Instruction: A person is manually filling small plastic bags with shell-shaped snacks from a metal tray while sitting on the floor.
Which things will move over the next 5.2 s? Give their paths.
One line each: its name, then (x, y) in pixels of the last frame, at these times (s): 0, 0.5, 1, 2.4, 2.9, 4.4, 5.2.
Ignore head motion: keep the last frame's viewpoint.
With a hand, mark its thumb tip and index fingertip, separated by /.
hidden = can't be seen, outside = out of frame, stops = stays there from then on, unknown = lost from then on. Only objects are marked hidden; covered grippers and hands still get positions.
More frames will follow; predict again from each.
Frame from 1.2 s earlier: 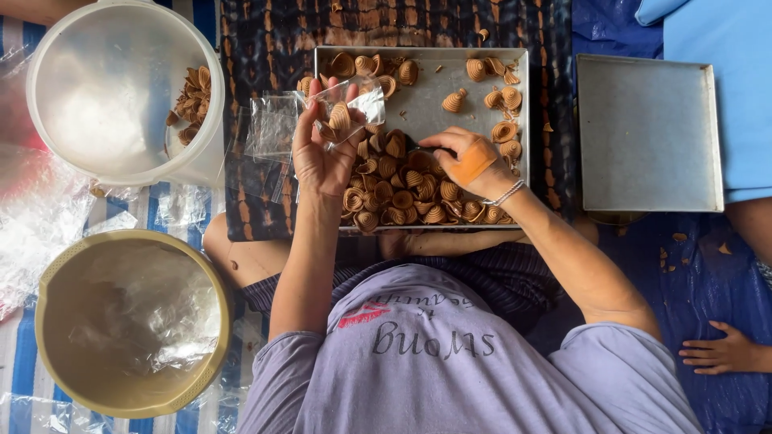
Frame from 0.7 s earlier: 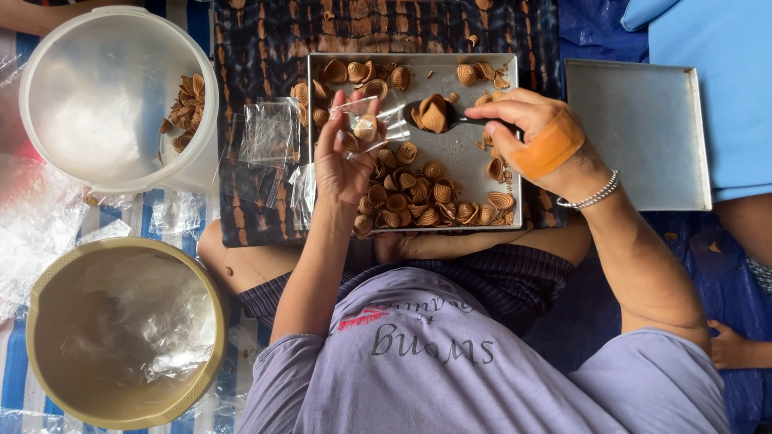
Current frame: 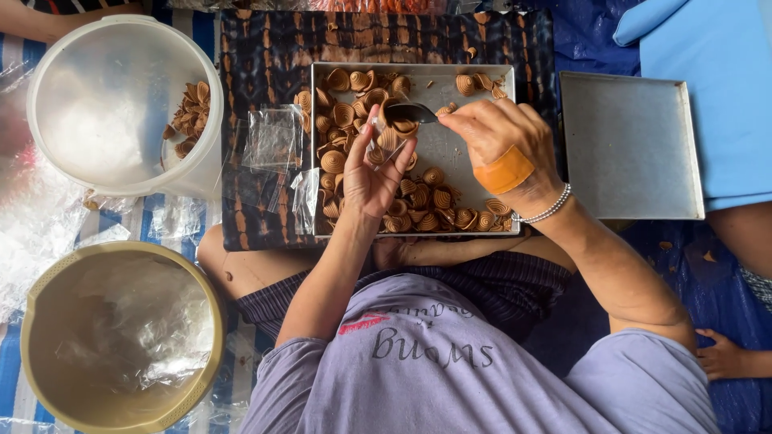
small clear plastic bag of shell snacks: (386, 141) (404, 139) (408, 134) (402, 142) (420, 155) (419, 158) (613, 163)
black spoon: (429, 116) (475, 168) stops
left hand: (367, 127)/(375, 107) (384, 133)/(388, 111) (379, 135)/(390, 122) (400, 150)/(387, 116) (393, 144)/(419, 123) (410, 153)/(426, 130) (340, 158)/(352, 129)
right hand: (468, 122)/(445, 119) (473, 121)/(461, 111) (448, 124)/(443, 122) (461, 156)/(460, 151) (451, 144)/(448, 142) (469, 147)/(445, 149) (650, 158)/(646, 155)

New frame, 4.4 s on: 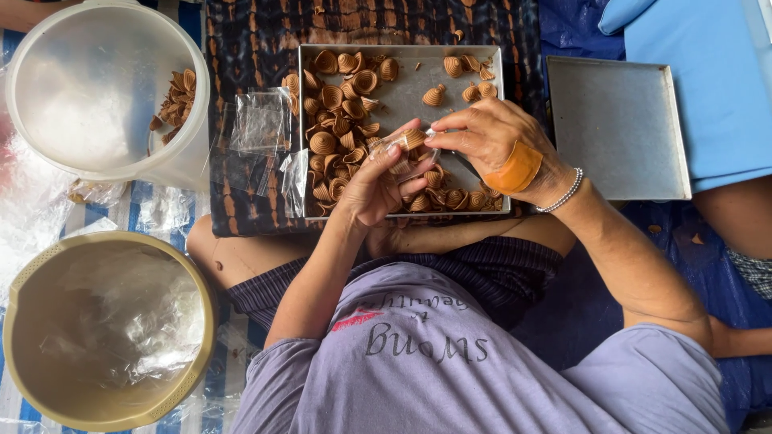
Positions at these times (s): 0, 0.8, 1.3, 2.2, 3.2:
small clear plastic bag of shell snacks: (407, 149) (599, 150) (649, 173) hidden hidden
small empty clear plastic bag: hidden hidden hidden (94, 289) (400, 133)
left hand: (397, 145)/(413, 123) (326, 152)/(338, 123) (126, 212)/(101, 198) (128, 263)/(112, 266) (405, 146)/(379, 120)
right hand: (455, 136)/(431, 139) (636, 143)/(632, 141) (669, 187)/(666, 186) (644, 133)/(644, 124) (407, 151)/(414, 115)

